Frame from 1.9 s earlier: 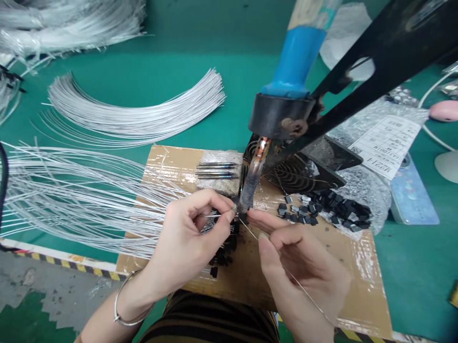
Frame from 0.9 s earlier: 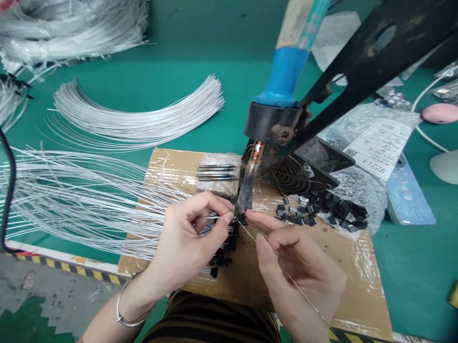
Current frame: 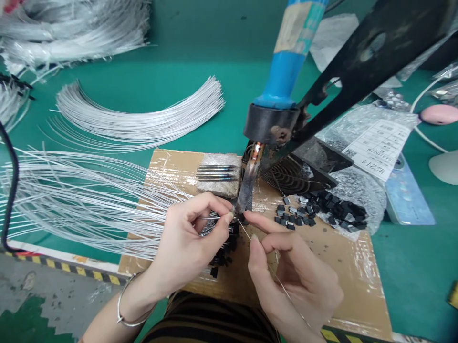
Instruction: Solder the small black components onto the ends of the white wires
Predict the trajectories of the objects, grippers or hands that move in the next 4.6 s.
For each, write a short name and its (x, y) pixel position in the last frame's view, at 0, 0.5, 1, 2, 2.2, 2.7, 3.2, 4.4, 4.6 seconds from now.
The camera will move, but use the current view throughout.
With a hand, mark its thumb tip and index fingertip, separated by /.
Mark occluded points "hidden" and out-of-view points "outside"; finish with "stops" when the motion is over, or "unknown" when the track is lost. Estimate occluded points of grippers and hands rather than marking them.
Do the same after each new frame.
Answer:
right hand: (250, 243)/(254, 261) (251, 242)/(253, 259) (250, 243)/(253, 260) (250, 241)/(253, 258) (251, 241)/(253, 255) (250, 242)/(251, 256) (250, 242)/(251, 258) (248, 239)/(248, 253) (249, 240)/(250, 254)

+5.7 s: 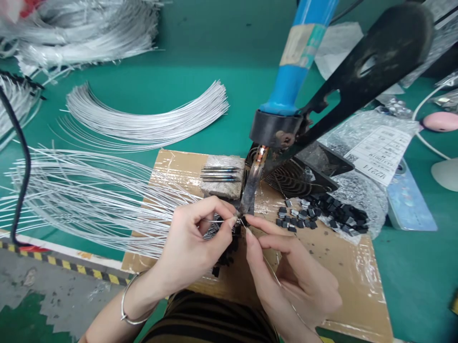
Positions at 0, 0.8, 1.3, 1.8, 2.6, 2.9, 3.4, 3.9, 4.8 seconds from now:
thin silver solder wire: (278, 281) (291, 284) (360, 275) (357, 274) (389, 299) (309, 297) (281, 288) (273, 286) (281, 286)
pair of white wires: (215, 222) (212, 222) (200, 199) hidden hidden hidden hidden hidden hidden
small black component: (243, 221) (243, 222) (236, 214) hidden hidden hidden hidden hidden hidden
pair of white wires: hidden hidden hidden (176, 138) (152, 199) (185, 244) (195, 244) (202, 243) (209, 242)
left hand: (234, 220)/(236, 230) (227, 222)/(230, 234) (189, 195)/(194, 198) (185, 140)/(182, 141) (166, 198)/(158, 211) (195, 236)/(186, 254) (195, 239)/(188, 256) (203, 242)/(210, 250) (225, 242)/(224, 255)
right hand: (249, 236)/(250, 248) (262, 239)/(264, 253) (333, 229)/(335, 244) (321, 230)/(328, 238) (360, 239)/(339, 246) (272, 255)/(262, 265) (232, 257)/(238, 276) (232, 256)/(239, 278) (242, 249)/(235, 250)

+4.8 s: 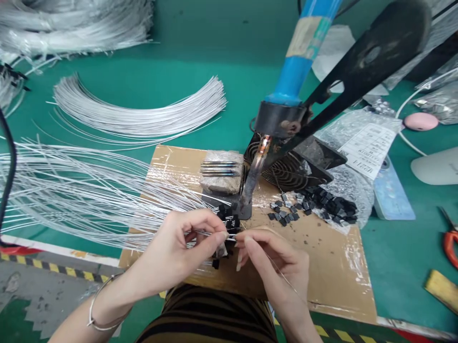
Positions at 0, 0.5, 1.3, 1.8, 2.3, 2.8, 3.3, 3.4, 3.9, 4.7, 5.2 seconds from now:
thin silver solder wire: (281, 272) (279, 275) (280, 268) (286, 262) (283, 262) (283, 261) (281, 262) (282, 262) (286, 262) (286, 262) (293, 261)
pair of white wires: (210, 234) (212, 236) (212, 232) (213, 235) (214, 232) (215, 230) (215, 230) (215, 230) (218, 233) (222, 238) (223, 241)
left hand: (227, 234)/(226, 247) (228, 236)/(228, 250) (229, 233)/(225, 245) (229, 235)/(224, 250) (227, 231)/(226, 243) (227, 227)/(229, 239) (228, 229)/(229, 241) (228, 229)/(230, 242) (229, 234)/(233, 246) (230, 235)/(235, 246) (232, 239)/(238, 252)
right hand: (242, 240)/(236, 241) (238, 242)/(236, 246) (239, 238)/(232, 234) (239, 238)/(234, 247) (243, 232)/(235, 239) (244, 229)/(233, 233) (242, 230)/(237, 233) (243, 231)/(237, 234) (244, 234)/(240, 243) (247, 235)/(243, 244) (249, 238)/(246, 248)

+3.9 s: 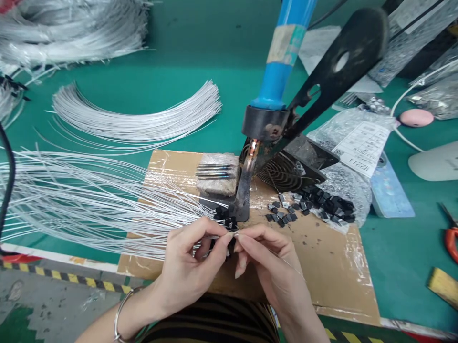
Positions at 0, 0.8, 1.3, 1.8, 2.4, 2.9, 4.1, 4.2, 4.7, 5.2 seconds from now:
thin silver solder wire: (281, 264) (281, 264) (288, 263) (288, 266) (283, 266) (284, 267) (298, 275) (298, 274) (303, 278) (303, 267)
pair of white wires: (213, 236) (218, 241) (219, 244) (217, 240) (216, 240) (216, 237) (210, 230) (210, 230) (208, 229) (211, 231)
small black component: hidden hidden hidden hidden hidden hidden (266, 219) (266, 219) (274, 221) (256, 236)
left hand: (225, 237)/(229, 249) (226, 238)/(231, 249) (228, 242)/(234, 255) (227, 239)/(231, 250) (227, 238)/(231, 250) (225, 238)/(230, 248) (223, 229)/(229, 234) (223, 230)/(229, 234) (221, 228)/(224, 236) (226, 232)/(228, 238)
right hand: (239, 237)/(236, 245) (242, 237)/(238, 247) (244, 241)/(242, 251) (244, 239)/(240, 250) (244, 237)/(239, 247) (244, 237)/(238, 243) (268, 221)/(268, 218) (269, 221)/(268, 221) (274, 226)/(270, 225) (256, 231)/(254, 232)

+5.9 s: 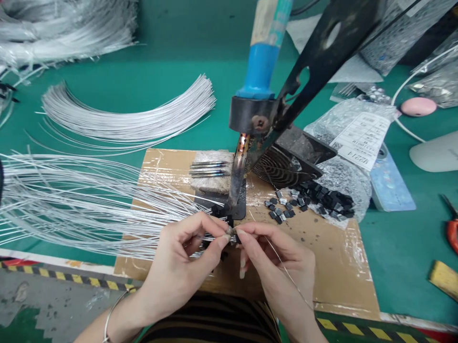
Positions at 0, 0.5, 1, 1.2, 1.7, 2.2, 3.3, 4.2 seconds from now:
thin silver solder wire: (288, 272) (291, 284) (283, 279) (275, 270) (276, 259) (278, 261) (278, 262) (274, 266)
pair of white wires: (209, 238) (209, 234) (206, 222) (206, 219) (205, 212) stops
small black component: (235, 236) (238, 233) (233, 220) (234, 216) stops
left hand: (226, 239)/(225, 250) (229, 234)/(228, 245) (224, 222)/(223, 231) (223, 218)/(222, 226) (224, 211)/(223, 216) stops
right hand: (239, 233)/(234, 237) (267, 237)/(243, 219) (256, 237)/(257, 257) (247, 235)/(251, 253) (246, 227)/(251, 245) (245, 226)/(252, 245) (244, 225)/(249, 244) (243, 229)/(247, 244)

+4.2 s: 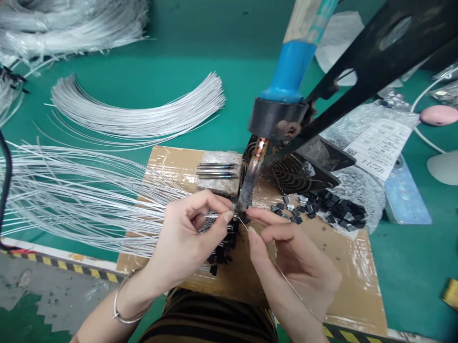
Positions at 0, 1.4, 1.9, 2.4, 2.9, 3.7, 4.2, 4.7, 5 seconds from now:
thin silver solder wire: (283, 276) (283, 278) (283, 278) (282, 280) (277, 284) (278, 267) (280, 276) (279, 281) (279, 281)
right hand: (250, 234)/(254, 251) (250, 233)/(251, 247) (251, 233)/(252, 247) (248, 234)/(249, 245) (246, 234)/(248, 243) (285, 235)/(271, 231) (254, 239)/(257, 255) (251, 240)/(254, 254) (250, 239)/(253, 250)

